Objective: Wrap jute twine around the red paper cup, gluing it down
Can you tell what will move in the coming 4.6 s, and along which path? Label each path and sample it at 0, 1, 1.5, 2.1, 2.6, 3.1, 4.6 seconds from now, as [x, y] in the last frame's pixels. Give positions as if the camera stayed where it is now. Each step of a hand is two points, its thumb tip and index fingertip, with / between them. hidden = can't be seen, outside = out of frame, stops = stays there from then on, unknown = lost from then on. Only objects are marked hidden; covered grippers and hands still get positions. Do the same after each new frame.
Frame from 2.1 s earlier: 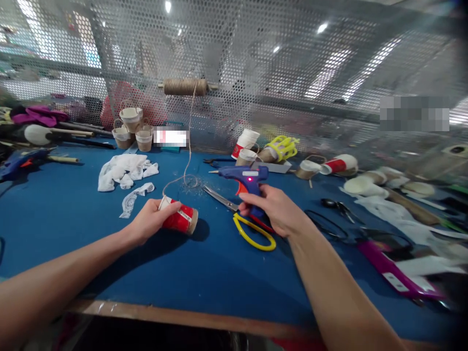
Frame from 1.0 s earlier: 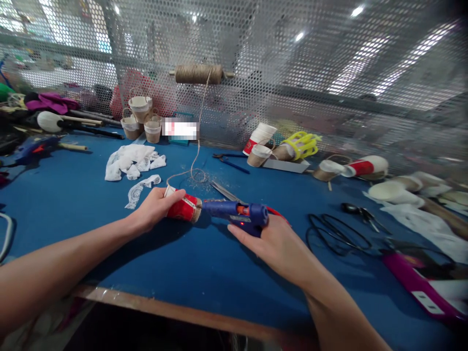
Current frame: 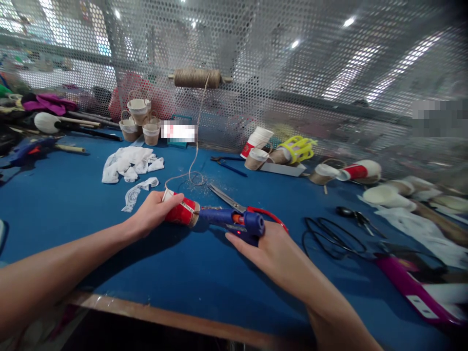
blue hot glue gun: [237, 220] [239, 216] [240, 218] [239, 220] [239, 220] [245, 221] [255, 220]
left hand: [186, 196]/[183, 209] [186, 198]/[182, 212] [186, 197]/[182, 211] [187, 197]/[183, 210] [187, 196]/[185, 209] [187, 198]/[186, 211] [187, 206]/[186, 221]
right hand: [229, 231]/[229, 232] [230, 225]/[228, 226] [231, 229]/[229, 230] [230, 230]/[230, 232] [229, 231]/[231, 234] [234, 231]/[235, 234] [240, 232]/[247, 240]

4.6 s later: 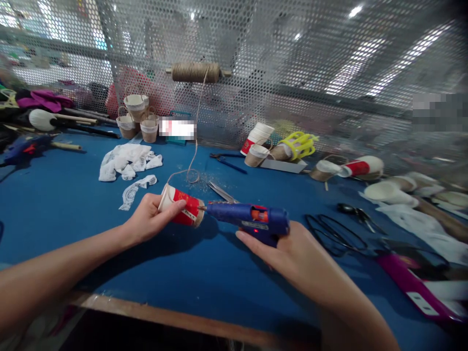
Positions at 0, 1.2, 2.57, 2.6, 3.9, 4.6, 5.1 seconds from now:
red paper cup: [183, 207] [183, 206] [182, 205] [182, 205] [183, 216] [186, 222] [188, 229]
blue hot glue gun: [253, 218] [252, 220] [257, 203] [260, 198] [252, 187] stops
strand of jute twine: [190, 168] [190, 168] [190, 168] [190, 168] [194, 171] [184, 174] [203, 180]
left hand: [184, 204]/[183, 219] [184, 198]/[184, 212] [184, 197]/[179, 216] [184, 198]/[179, 216] [191, 211]/[181, 224] [194, 220]/[190, 227] [193, 233]/[185, 241]
right hand: [238, 230]/[245, 238] [237, 233]/[243, 238] [240, 218]/[253, 234] [244, 210]/[254, 225] [180, 181]/[177, 191] [202, 195]/[196, 204] [193, 202]/[195, 203]

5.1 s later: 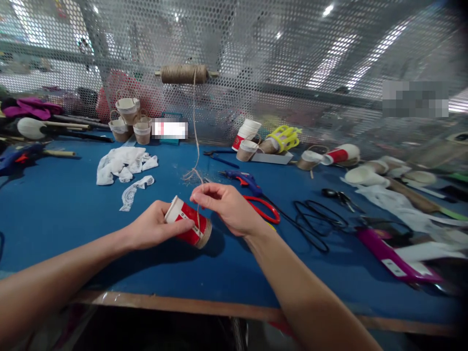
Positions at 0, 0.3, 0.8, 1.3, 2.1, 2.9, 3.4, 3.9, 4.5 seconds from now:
red paper cup: [189, 222] [185, 217] [187, 219] [186, 217] [174, 198] [180, 203] [182, 206] [187, 208] [183, 209]
strand of jute twine: [200, 176] [208, 166] [204, 168] [202, 172] [194, 168] [197, 166] stops
left hand: [194, 225]/[187, 234] [193, 211]/[190, 216] [195, 218]/[191, 224] [192, 220]/[189, 224] [179, 186]/[181, 193] [185, 198]/[188, 202] [187, 195]/[187, 204] [192, 208]/[195, 211] [192, 201]/[196, 205]
right hand: [192, 197]/[193, 198] [208, 187]/[209, 188] [202, 190]/[204, 193] [199, 195]/[201, 198] [189, 204]/[192, 202] [203, 187]/[205, 192] [203, 185]/[202, 193] [199, 188]/[192, 197] [197, 195]/[192, 194]

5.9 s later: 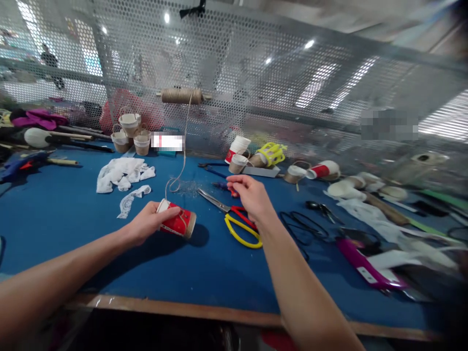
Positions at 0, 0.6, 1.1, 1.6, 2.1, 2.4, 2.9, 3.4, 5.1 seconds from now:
red paper cup: [177, 219] [174, 215] [173, 210] stops
blue hot glue gun: [228, 186] [237, 174] [219, 207] [216, 210] [217, 214] [218, 216] [218, 217] [221, 215] [225, 212]
left hand: [183, 209]/[179, 220] [180, 204]/[178, 214] [177, 200]/[178, 210] [177, 198]/[178, 207] [177, 198]/[178, 207] [177, 199]/[180, 208] [177, 199]/[179, 208] [179, 201]/[183, 211] [179, 209]/[177, 220]
right hand: [231, 183]/[225, 181] [233, 190]/[237, 185] [212, 222]/[214, 227] [212, 225]/[219, 228] [212, 230]/[220, 234] [214, 229]/[220, 237] [215, 229]/[222, 237] [215, 227]/[222, 232] [217, 224]/[225, 231]

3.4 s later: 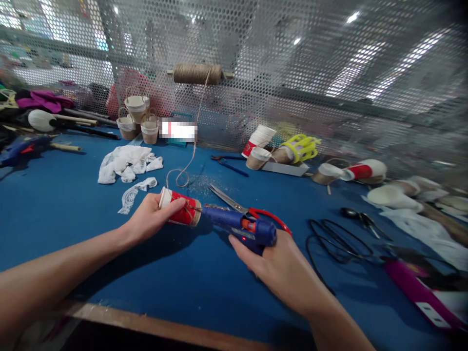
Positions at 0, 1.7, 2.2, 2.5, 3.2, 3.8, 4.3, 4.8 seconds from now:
blue hot glue gun: [244, 226] [249, 222] [246, 230] [244, 232] [251, 230] [262, 208] [261, 179] [256, 192]
left hand: [188, 200]/[191, 210] [187, 209]/[184, 222] [186, 199]/[188, 210] [185, 199]/[186, 211] [187, 202]/[190, 211] [187, 206]/[185, 217] [181, 191]/[181, 200] [188, 200]/[187, 211]
right hand: [230, 236]/[238, 242] [233, 232]/[243, 241] [231, 239]/[243, 247] [231, 240]/[243, 251] [232, 236]/[242, 242] [236, 218]/[248, 234] [250, 181]/[253, 193] [230, 180]/[230, 190]

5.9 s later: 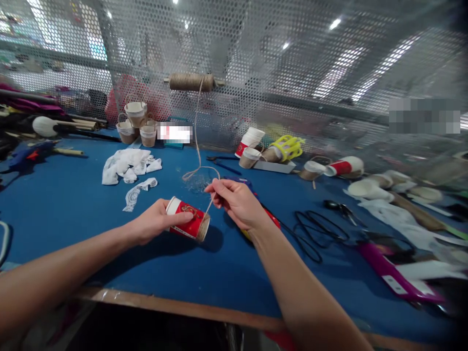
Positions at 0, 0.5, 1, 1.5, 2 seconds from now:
red paper cup: [188, 219] [189, 222] [188, 221] [186, 219] [182, 209]
strand of jute twine: [205, 168] [206, 171] [205, 176] stops
left hand: [196, 215]/[195, 218] [197, 220]/[197, 223] [196, 222]/[194, 223] [193, 219]/[192, 221] [189, 205]/[190, 206]
right hand: [211, 179]/[207, 191] [207, 183]/[203, 195] [201, 188]/[199, 202] [195, 194]/[194, 207] [202, 188]/[203, 201]

